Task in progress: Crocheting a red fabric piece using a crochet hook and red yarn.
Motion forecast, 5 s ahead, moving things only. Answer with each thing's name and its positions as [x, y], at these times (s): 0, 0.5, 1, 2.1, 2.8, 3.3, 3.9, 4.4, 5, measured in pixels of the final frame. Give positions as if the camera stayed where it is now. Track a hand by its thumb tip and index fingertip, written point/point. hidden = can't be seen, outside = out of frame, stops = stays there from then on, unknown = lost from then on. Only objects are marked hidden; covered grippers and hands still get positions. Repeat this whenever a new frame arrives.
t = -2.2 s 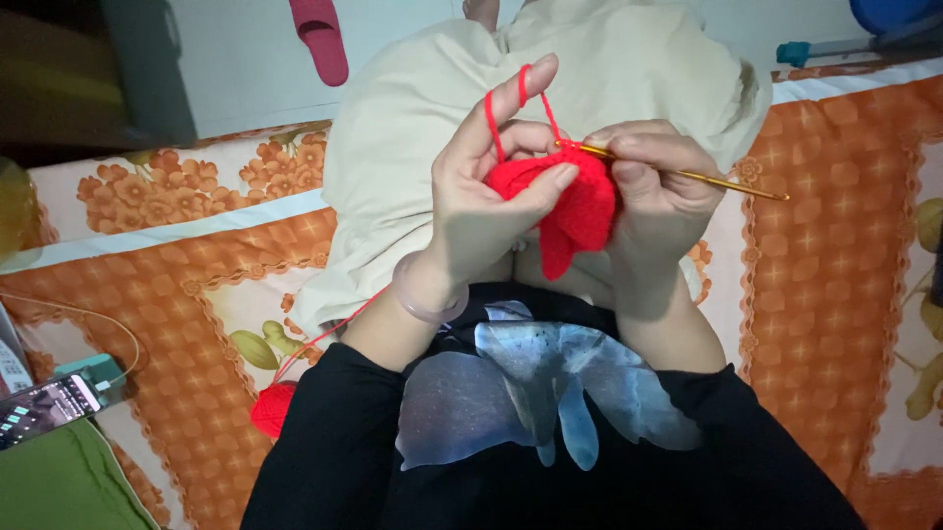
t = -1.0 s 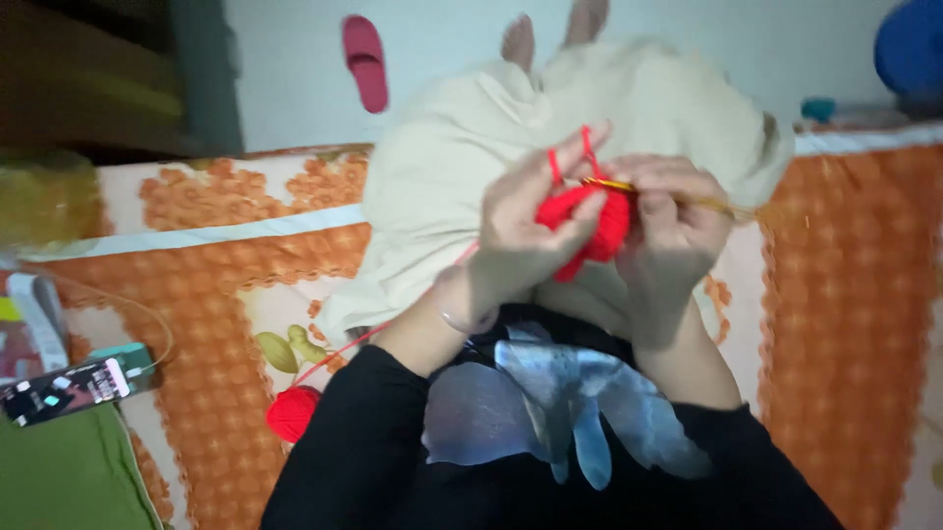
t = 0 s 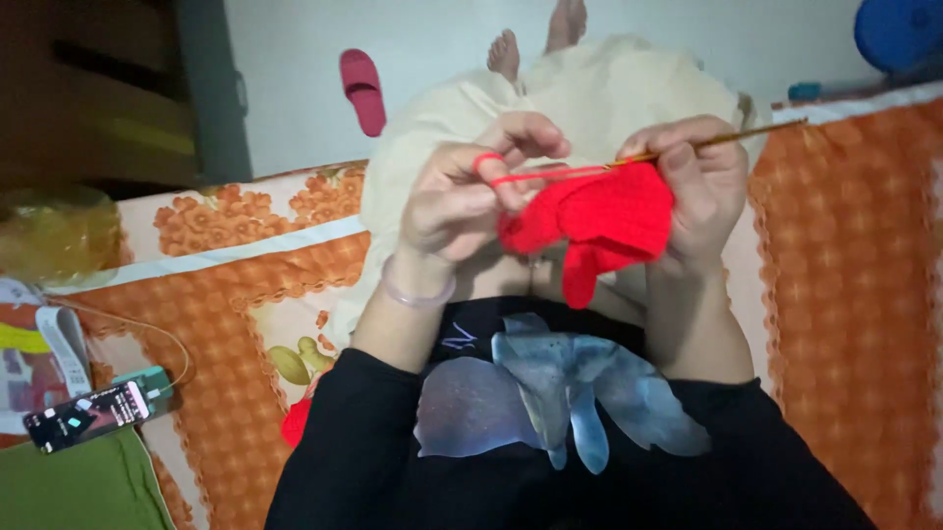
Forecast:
red crocheted piece: [601, 218] [573, 218] [571, 218] [552, 190] [563, 202] [569, 208] [583, 208] [602, 211] [587, 212]
gold crochet hook: [701, 144] [650, 139] [661, 141] [645, 229] [677, 213] [659, 153] [677, 149] [698, 153] [679, 165]
left hand: [495, 198]/[519, 201] [550, 183]/[524, 103] [551, 173]/[527, 105] [555, 165]/[509, 105] [555, 161]/[534, 99] [549, 158]/[539, 119] [526, 191]/[547, 169] [507, 158]/[502, 195] [578, 179]/[556, 120]
right hand: [671, 142]/[663, 148] [631, 143]/[610, 143] [628, 146]/[612, 146] [591, 177]/[579, 167] [624, 181]/[615, 178] [634, 152]/[615, 157] [646, 149]/[629, 152] [658, 157]/[644, 163] [646, 160]/[632, 152]

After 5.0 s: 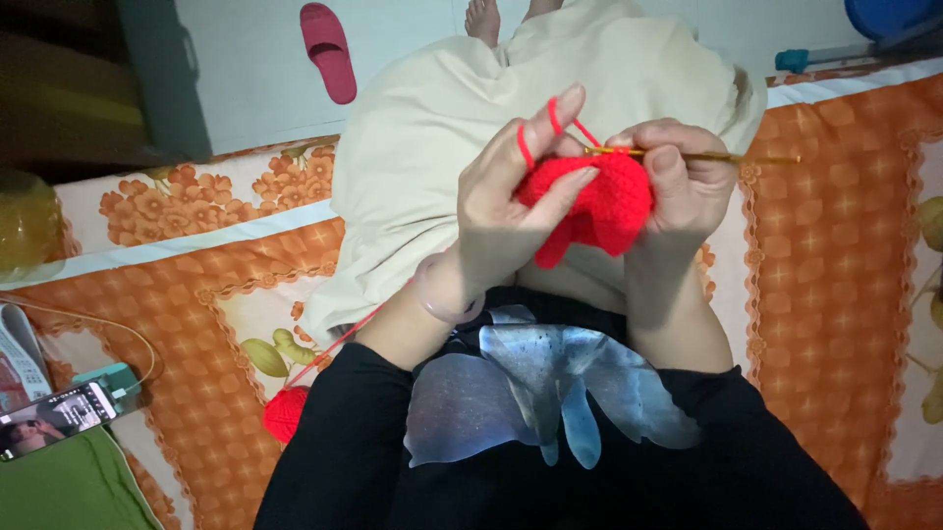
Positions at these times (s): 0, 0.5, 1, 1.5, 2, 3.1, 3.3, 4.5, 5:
red crocheted piece: [592, 202] [589, 204] [569, 202] [571, 225] [566, 196] [579, 206] [581, 203] [569, 192] [580, 204]
gold crochet hook: [693, 155] [632, 128] [670, 170] [707, 172] [676, 138] [698, 133] [709, 131] [703, 207] [702, 132]
left hand: [585, 166]/[567, 100] [570, 152]/[557, 120] [575, 169]/[544, 88] [558, 184]/[567, 100] [564, 173]/[571, 108] [559, 162]/[568, 102] [557, 160]/[564, 103] [554, 158]/[551, 103] [555, 163]/[560, 100]
right hand: [658, 149]/[642, 139] [639, 118]/[626, 101] [624, 163]/[611, 151] [646, 161]/[629, 164] [644, 144]/[623, 150] [663, 132]/[638, 136] [665, 133]/[644, 135] [629, 170]/[612, 166] [667, 135]/[645, 136]

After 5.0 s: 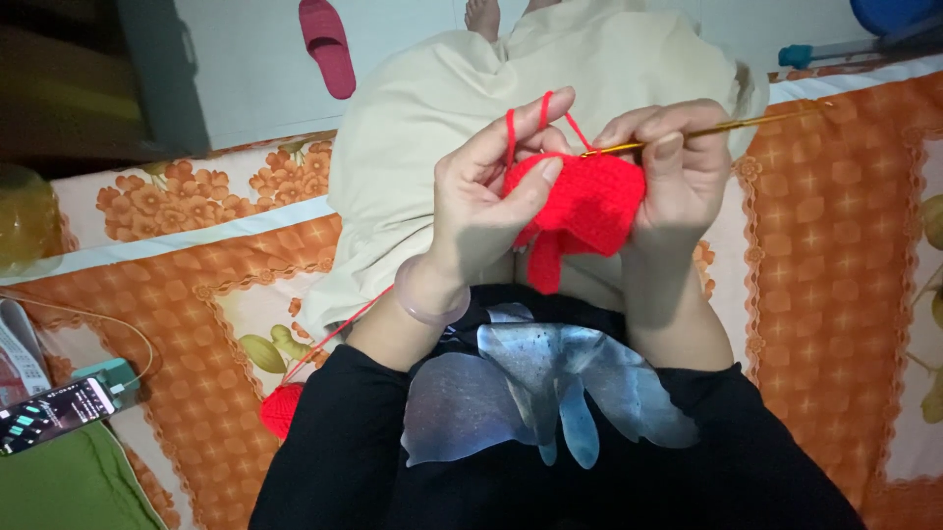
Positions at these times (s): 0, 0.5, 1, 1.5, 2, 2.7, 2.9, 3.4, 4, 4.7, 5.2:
red crocheted piece: [579, 203] [577, 205] [578, 201] [574, 197] [565, 193] [577, 197] [575, 200] [577, 204] [576, 200] [535, 163] [510, 105]
gold crochet hook: [704, 131] [677, 128] [710, 134] [729, 169] [697, 208] [703, 130] [688, 126] [699, 126] [723, 142] [658, 172] [594, 120]
left hand: [554, 161]/[560, 97] [555, 166]/[557, 101] [552, 159]/[555, 108] [549, 156]/[551, 109] [546, 156]/[545, 107] [545, 158]/[544, 100] [555, 169]/[546, 101] [555, 166]/[549, 103] [555, 162]/[548, 106] [527, 130]/[514, 87] [507, 73]/[458, 6]
right hand: [668, 134]/[646, 135] [653, 128]/[633, 130] [661, 138]/[645, 135] [645, 152]/[624, 153] [613, 172]/[604, 160] [658, 129]/[643, 128] [654, 129]/[640, 127] [655, 129]/[639, 131] [649, 140]/[638, 139] [569, 140]/[563, 128] [528, 65]/[529, 54]

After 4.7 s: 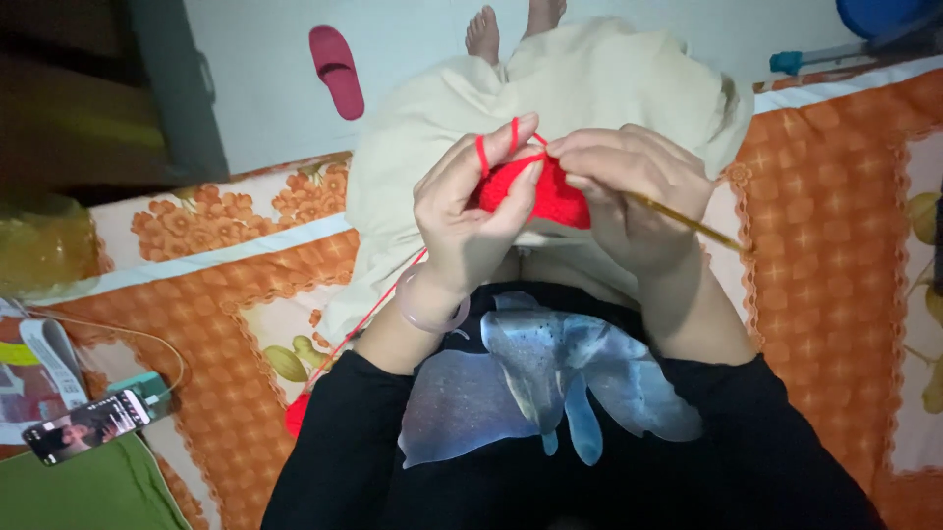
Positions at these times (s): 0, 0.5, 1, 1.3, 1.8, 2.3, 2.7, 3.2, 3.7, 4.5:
red crocheted piece: [539, 191] [517, 140] [505, 126] [486, 110] [497, 112] [535, 131] [547, 124] [561, 115] [570, 110] [550, 123]
gold crochet hook: [651, 205] [594, 159] [623, 126] [624, 123] [652, 105] [631, 68] [685, 46] [694, 44] [705, 43] [659, 61]
left hand: [532, 159]/[520, 121] [513, 108]/[469, 47] [496, 87]/[481, 11] [470, 73]/[462, 4] [466, 56]/[477, 12] [531, 83]/[519, 15] [522, 105]/[526, 70] [471, 116]/[483, 100] [495, 120]/[451, 155] [534, 85]/outside
right hand: [571, 174]/[565, 162] [534, 109]/[535, 98] [564, 111]/[558, 91] [548, 101]/[538, 101] [591, 83]/[568, 89] [599, 61]/[587, 59] [627, 35]/[607, 51] [637, 44]/[620, 42] [660, 35]/[648, 42] [633, 53]/[621, 43]

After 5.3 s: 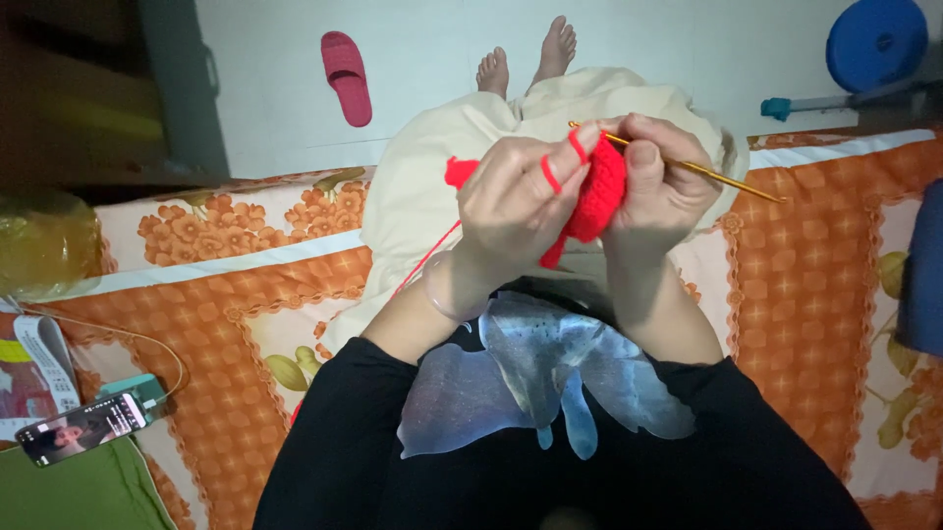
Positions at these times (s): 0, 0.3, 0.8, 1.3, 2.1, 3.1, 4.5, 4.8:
red crocheted piece: [594, 191] [580, 186] [569, 205] [567, 218] [565, 188] [579, 200] [573, 208] [574, 207]
gold crochet hook: [675, 162] [628, 124] [660, 165] [692, 187] [664, 156] [713, 146] [660, 150] [667, 157]
left hand: [576, 161]/[585, 136] [568, 145]/[574, 123] [577, 170]/[547, 103] [560, 181]/[555, 107] [564, 159]/[563, 113] [562, 161]/[565, 111] [566, 168]/[560, 98] [567, 174]/[565, 95]
right hand: [642, 142]/[631, 125] [627, 116]/[610, 96] [628, 158]/[613, 151] [635, 174]/[618, 163] [629, 153]/[610, 145] [667, 144]/[644, 144] [638, 147]/[614, 143] [628, 154]/[608, 147]

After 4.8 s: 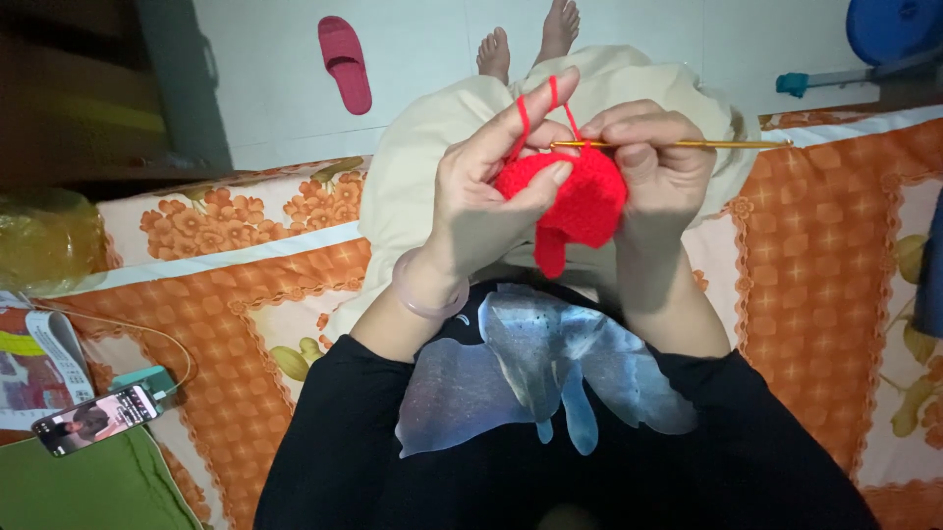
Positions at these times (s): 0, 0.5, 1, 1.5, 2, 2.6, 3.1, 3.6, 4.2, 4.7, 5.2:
red crocheted piece: [572, 199] [577, 198] [580, 194] [565, 186] [558, 181] [572, 174] [563, 184] [552, 185] [569, 194] [609, 207] [592, 205]
gold crochet hook: [670, 144] [687, 121] [715, 124] [699, 190] [683, 195] [642, 194] [682, 200] [689, 197] [666, 142] [678, 118] [668, 123]
left hand: [564, 164]/[560, 81] [563, 160]/[567, 96] [550, 155]/[557, 99] [546, 144]/[547, 98] [544, 141]/[540, 91] [570, 143]/[546, 81] [547, 144]/[542, 100] [528, 142]/[538, 122] [558, 153]/[568, 120] [519, 169]/[522, 149] [579, 171]/[546, 72]
right hand: [628, 142]/[607, 135] [649, 128]/[636, 112] [660, 127]/[648, 124] [622, 155]/[605, 154] [610, 155]/[590, 152] [611, 145]/[607, 132] [635, 167]/[624, 163] [637, 175]/[625, 172] [629, 134]/[614, 137] [659, 127]/[645, 136] [653, 125]/[632, 132]

